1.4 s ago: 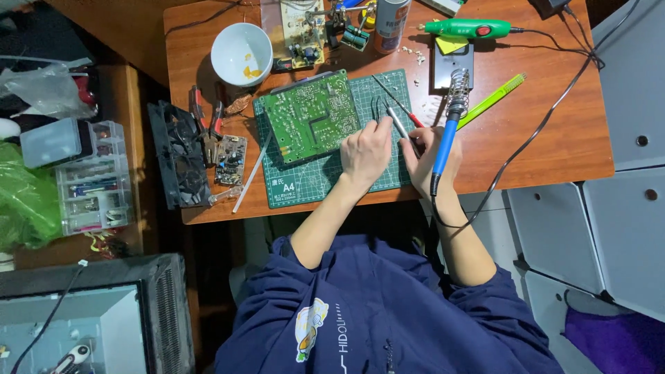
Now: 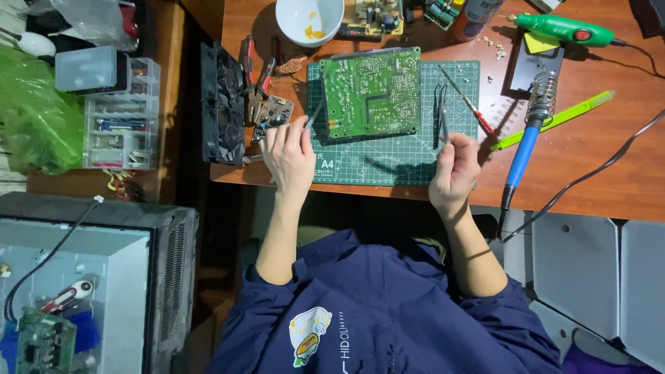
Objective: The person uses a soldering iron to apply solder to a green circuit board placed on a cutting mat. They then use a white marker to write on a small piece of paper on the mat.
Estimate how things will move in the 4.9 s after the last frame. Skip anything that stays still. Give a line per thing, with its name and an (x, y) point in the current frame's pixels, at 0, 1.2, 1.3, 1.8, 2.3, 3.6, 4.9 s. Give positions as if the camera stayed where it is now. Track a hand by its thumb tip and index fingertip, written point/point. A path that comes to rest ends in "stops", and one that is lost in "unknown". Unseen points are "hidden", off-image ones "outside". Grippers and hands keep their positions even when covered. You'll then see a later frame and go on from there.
silver craft knife: (446, 133) (436, 164) (435, 169) (412, 184) (417, 179) (419, 182) (420, 176)
thin gray-white strip: (309, 123) (322, 177) (322, 177) (317, 180) stops
left hand: (307, 127)/(306, 118) (383, 158)/(384, 151) (383, 156)/(384, 151) (371, 165)/(375, 161) (372, 160)/(372, 160) (374, 161)/(374, 158) (374, 156)/(371, 153)
right hand: (453, 145)/(443, 137) (429, 159)/(422, 143) (422, 157)/(413, 156) (396, 162)/(392, 167) (404, 157)/(393, 161) (408, 157)/(395, 168) (409, 152)/(398, 157)

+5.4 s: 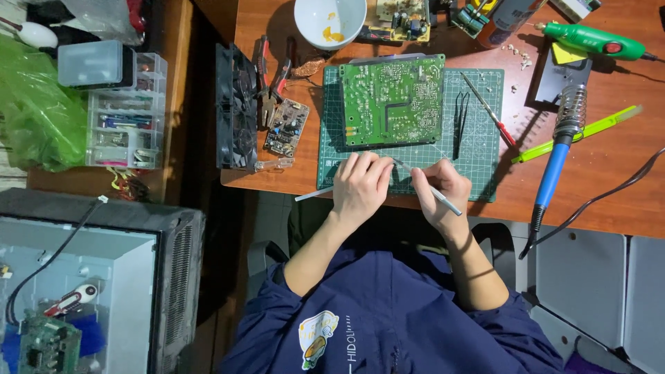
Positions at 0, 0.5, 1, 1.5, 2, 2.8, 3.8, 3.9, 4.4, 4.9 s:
silver craft knife: (431, 190) (424, 196) (423, 198) stops
right hand: (416, 169)/(419, 179) (409, 175)/(413, 188) stops

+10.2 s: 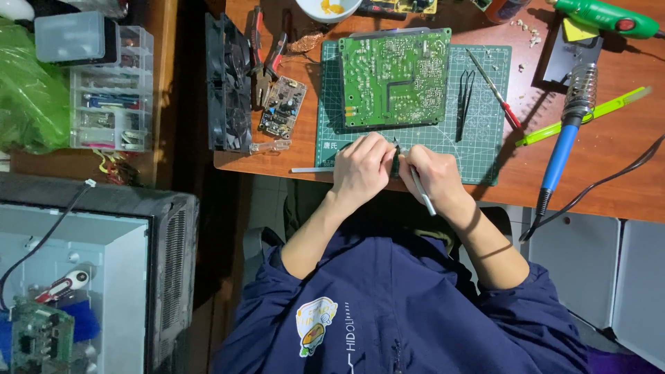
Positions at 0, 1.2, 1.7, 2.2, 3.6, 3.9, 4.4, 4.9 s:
silver craft knife: (418, 182) (418, 183) (426, 182) (447, 182) (438, 181) (452, 184) (438, 186) (434, 184)
left hand: (393, 150)/(387, 158) (392, 151)/(385, 162) (392, 157)/(387, 164) (400, 151)/(399, 150) (402, 154)/(401, 152) (400, 154)/(399, 154) (398, 149)/(393, 149) (397, 149)/(394, 148)
right hand: (406, 158)/(414, 170) (407, 159)/(412, 169) (416, 158)/(419, 167) (435, 156)/(437, 157) (421, 161)/(428, 166) (434, 155)/(439, 172) (417, 157)/(423, 161) (413, 157)/(418, 161)

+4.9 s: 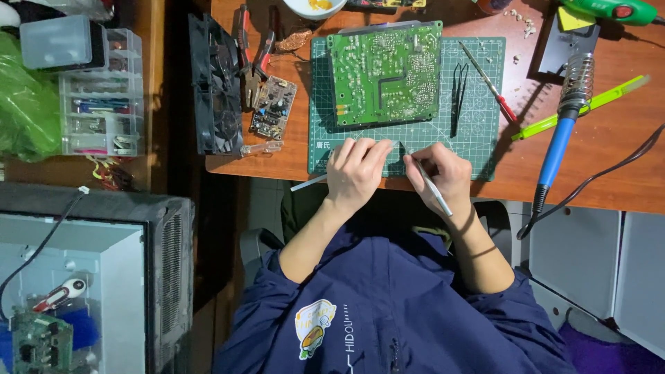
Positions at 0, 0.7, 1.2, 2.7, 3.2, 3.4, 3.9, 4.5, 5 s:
left hand: (390, 147)/(387, 146) (387, 145)/(382, 144) (385, 145)/(379, 146) (377, 153)/(378, 153) (383, 148)/(383, 146) (383, 148)/(381, 144) stops

